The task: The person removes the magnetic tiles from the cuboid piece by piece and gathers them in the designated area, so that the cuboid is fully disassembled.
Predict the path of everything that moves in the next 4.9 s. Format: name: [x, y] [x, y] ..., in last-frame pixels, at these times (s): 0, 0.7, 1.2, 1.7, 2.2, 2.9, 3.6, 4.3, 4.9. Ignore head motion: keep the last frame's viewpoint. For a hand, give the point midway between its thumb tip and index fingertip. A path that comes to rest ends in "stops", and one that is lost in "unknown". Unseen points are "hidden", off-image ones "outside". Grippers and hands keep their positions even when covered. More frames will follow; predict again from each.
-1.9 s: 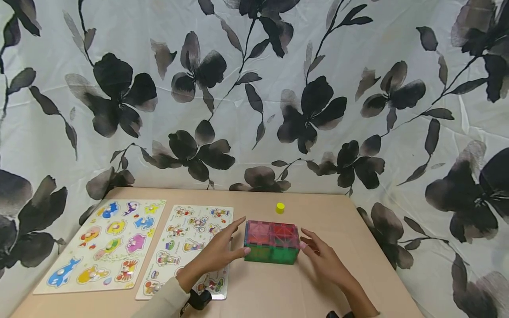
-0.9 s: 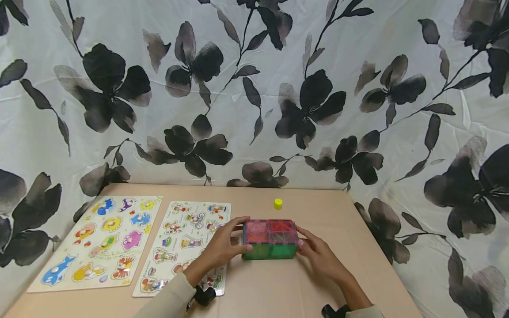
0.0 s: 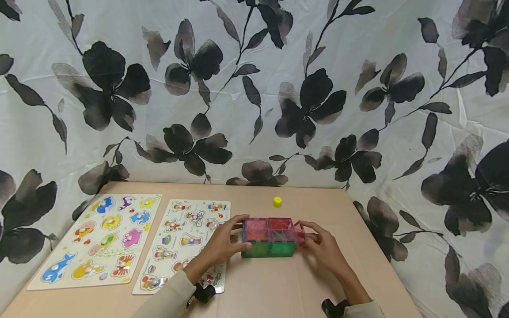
pink square magnetic tile: [299, 235] [307, 231] [315, 229] [308, 224] stops
pink square magnetic tile: [281, 229] [281, 229] [281, 229] [281, 229] [281, 229] [279, 231] [280, 228] [317, 209] [336, 216]
right hand: [301, 232] [316, 230] [324, 229] [316, 223] [315, 223] [287, 232] [288, 223] [327, 209] [345, 217]

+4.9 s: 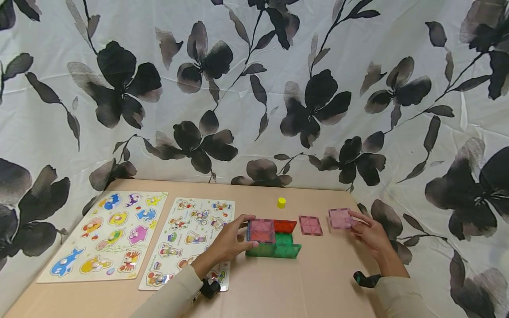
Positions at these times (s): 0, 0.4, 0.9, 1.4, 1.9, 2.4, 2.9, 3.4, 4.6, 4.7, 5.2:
green square magnetic tile: [287, 251] [287, 251] [287, 251] [287, 251] [287, 251] [287, 252] [303, 249] [342, 229] [364, 227] stops
right hand: [350, 219] [351, 224] [351, 221] [315, 231] [292, 249] [290, 251] [306, 241] [349, 219] [374, 217] [372, 218] [367, 219]

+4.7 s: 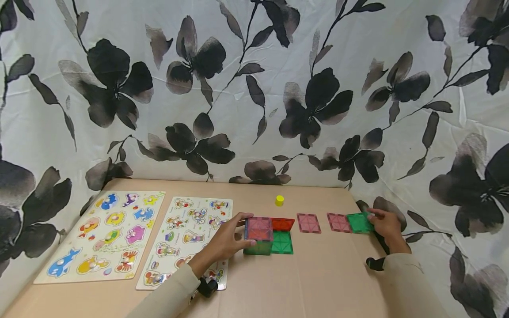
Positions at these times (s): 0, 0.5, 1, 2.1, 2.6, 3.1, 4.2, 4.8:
red square magnetic tile: [282, 224] [282, 224] [282, 224] [281, 218] [294, 217] [311, 239] [311, 254] [311, 254]
right hand: [370, 214] [365, 216] [321, 216] [286, 213] [299, 209] [316, 227] [310, 235] [277, 239]

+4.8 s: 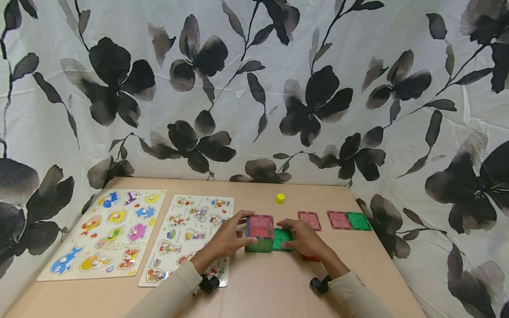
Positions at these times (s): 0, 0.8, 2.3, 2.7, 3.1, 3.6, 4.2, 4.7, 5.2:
green square magnetic tile: [282, 239] [285, 244] [342, 246] stops
right hand: [278, 236] [283, 244] [349, 242] [352, 246] [353, 246] [335, 236] [278, 231] [265, 229] [266, 227]

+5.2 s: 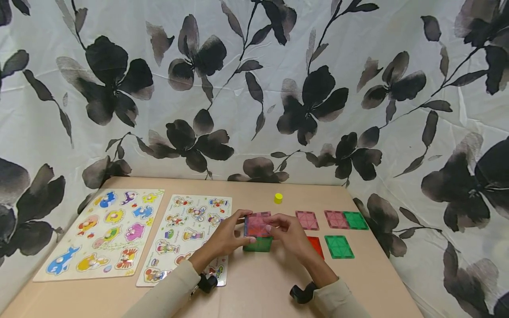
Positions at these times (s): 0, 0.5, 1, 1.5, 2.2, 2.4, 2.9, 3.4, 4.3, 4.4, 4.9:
pink square magnetic tile: [258, 224] [257, 222] [258, 223] [267, 215] [333, 221] [349, 226] [366, 243] [364, 248] stops
right hand: [264, 226] [263, 222] [264, 222] [276, 218] [343, 224] [360, 228] [375, 244] [379, 250] [279, 244] [271, 247] [263, 249]

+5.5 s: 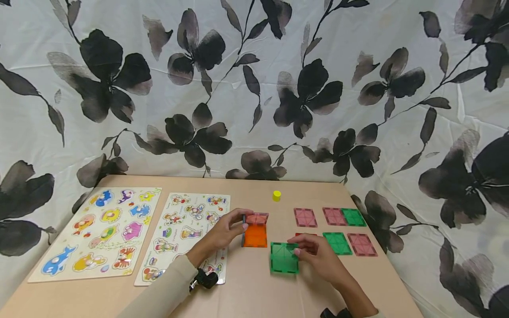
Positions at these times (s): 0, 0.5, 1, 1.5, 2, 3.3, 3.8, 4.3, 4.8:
green square magnetic tile: [284, 258] [313, 274] [312, 283] stops
pink square magnetic tile: [257, 218] [257, 218] [257, 218] [257, 218] [256, 219] [256, 217] [256, 215] [258, 207] [275, 211]
right hand: [290, 248] [319, 263] [320, 263] [280, 237] [262, 225] [261, 219] [261, 219] [265, 211] [282, 210]

